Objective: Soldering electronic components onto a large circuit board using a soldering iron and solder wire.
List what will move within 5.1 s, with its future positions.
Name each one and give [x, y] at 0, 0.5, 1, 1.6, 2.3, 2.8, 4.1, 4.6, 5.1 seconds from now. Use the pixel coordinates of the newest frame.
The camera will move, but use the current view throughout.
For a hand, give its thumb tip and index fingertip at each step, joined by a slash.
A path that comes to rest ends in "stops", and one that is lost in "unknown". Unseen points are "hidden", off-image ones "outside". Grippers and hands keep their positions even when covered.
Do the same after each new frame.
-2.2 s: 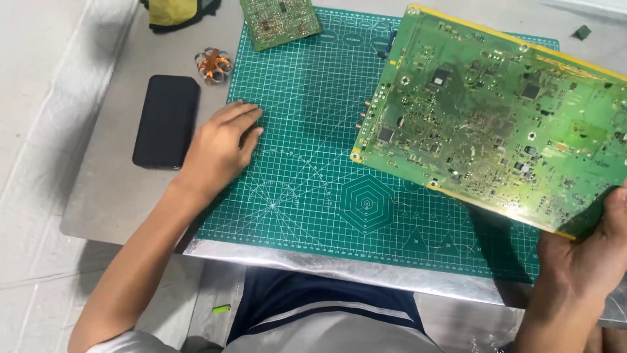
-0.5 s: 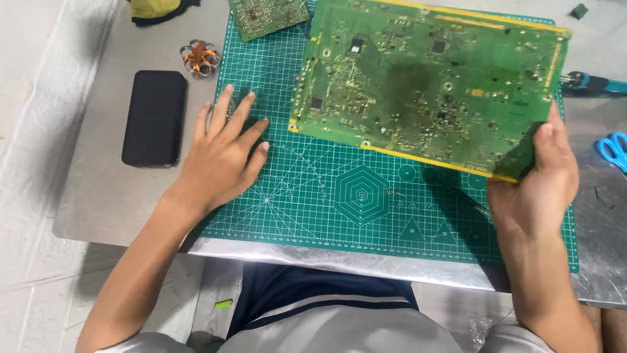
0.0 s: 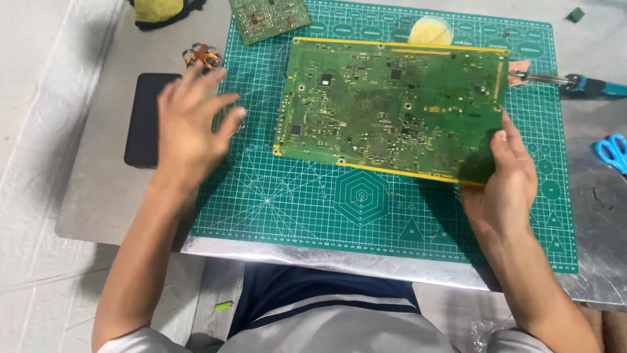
large green circuit board: [392, 110] [358, 128] [356, 127] [353, 126] [345, 125] stops
dark metal tweezers: hidden hidden hidden [495, 183] [501, 190] [507, 196] stops
short thin piece of solder wire: hidden hidden hidden hidden hidden hidden [406, 187] [417, 177] [412, 188]
left hand: [243, 113]/[239, 97] [253, 51]/[252, 46] [376, 43]/[370, 44] [339, 126]/[339, 74] [268, 112]/[270, 96] [297, 124]/[299, 120] [413, 183]/[411, 184] [410, 168]/[412, 167] [411, 189]/[415, 186]
right hand: [498, 134]/[503, 112] [448, 152]/[443, 124] [441, 169]/[459, 134] [514, 215]/[506, 193] [435, 173]/[440, 113] [391, 215]/[399, 213] [417, 190]/[422, 184] [446, 174]/[449, 176] [430, 181]/[435, 177]

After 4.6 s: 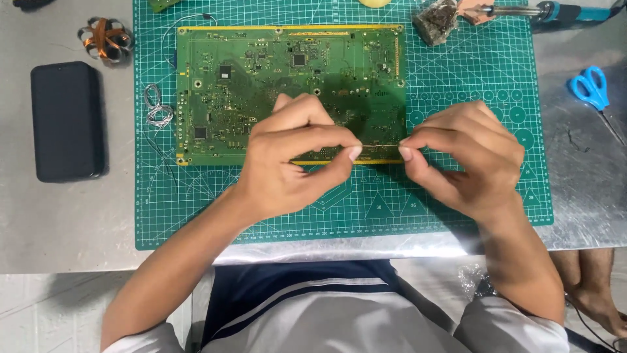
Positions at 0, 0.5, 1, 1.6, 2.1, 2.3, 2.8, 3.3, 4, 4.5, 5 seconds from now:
short thin piece of solder wire: [380, 146] [375, 159] [377, 143] [361, 156] [328, 166] [327, 166] [315, 250] [291, 251] [290, 243] [294, 242] [345, 180]
left hand: [357, 147]/[359, 145] [361, 172]/[367, 166] [339, 146]/[350, 149] [235, 135]/[255, 130] [293, 177]/[301, 176] [293, 171]/[291, 177] [301, 248]/[296, 247] [283, 248]/[280, 252] [280, 245]/[280, 244] [283, 241]/[281, 243] [306, 206]/[306, 214]
right hand: [402, 147]/[407, 147] [387, 156]/[392, 150] [409, 142]/[416, 145] [375, 157]/[381, 155] [354, 170]/[358, 165] [357, 171]/[358, 166] [323, 263]/[323, 241] [294, 254]/[301, 247] [296, 244]/[301, 238] [305, 242]/[308, 236] [389, 201]/[390, 199]

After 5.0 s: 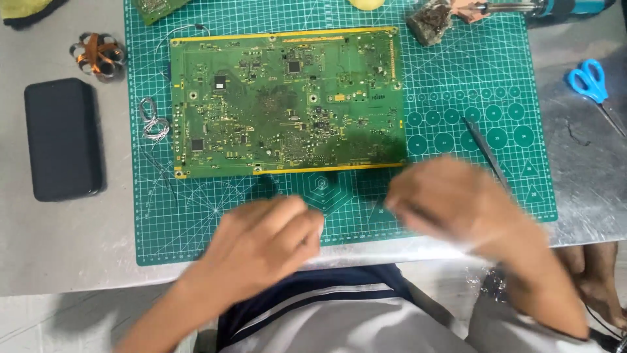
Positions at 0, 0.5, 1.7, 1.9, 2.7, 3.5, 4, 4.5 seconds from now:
large green circuit board: [287, 102] [286, 103] [286, 105] [286, 105] [288, 122] stops
short thin piece of solder wire: [346, 188] [394, 125] [387, 129] [386, 128] [394, 121] [326, 168] [197, 188] [186, 157]
left hand: [308, 217]/[308, 226] [327, 158]/[339, 135] [193, 75]/[168, 58] [192, 74]/[164, 48] [128, 58]/[136, 43] [155, 166]/[167, 166] [184, 207]/[192, 209] [162, 181]/[173, 172]
right hand: [392, 209]/[393, 206] [406, 130]/[405, 123] [400, 135]/[402, 123] [400, 134]/[402, 123] [410, 131]/[408, 117] [342, 176]/[336, 164] [220, 168]/[210, 171] [206, 130]/[207, 125]

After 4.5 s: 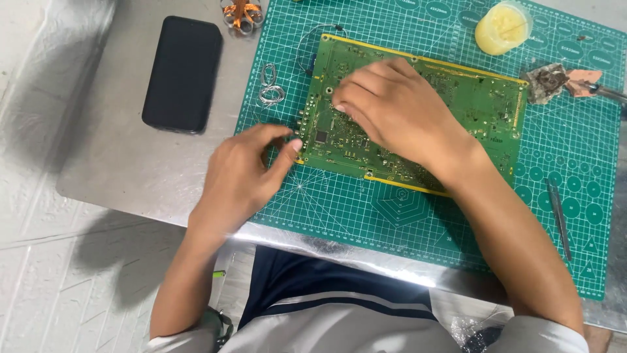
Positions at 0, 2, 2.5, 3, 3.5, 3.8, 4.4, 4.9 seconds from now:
teal soldering iron: [609, 93] hidden [475, 90] [421, 118] stops
short thin piece of solder wire: [313, 127] [304, 147] [294, 127] [296, 127] [300, 127] stops
left hand: [297, 142]/[292, 136] [287, 150]/[293, 153] [278, 135]/[278, 137] [277, 131]/[278, 135] stops

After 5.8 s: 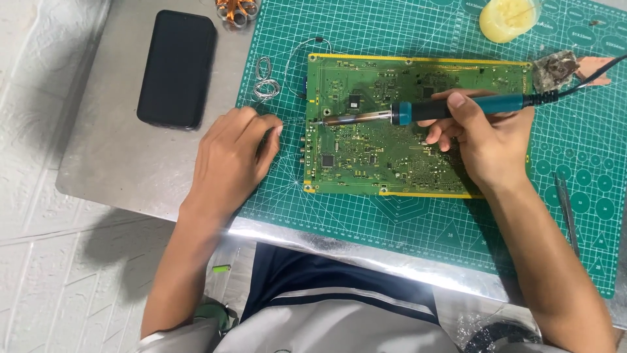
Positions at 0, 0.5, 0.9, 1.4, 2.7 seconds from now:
left hand: [276, 126]/[275, 129] [276, 127]/[275, 129] [280, 129]/[278, 128] [284, 130]/[283, 129] [289, 127]/[289, 126]

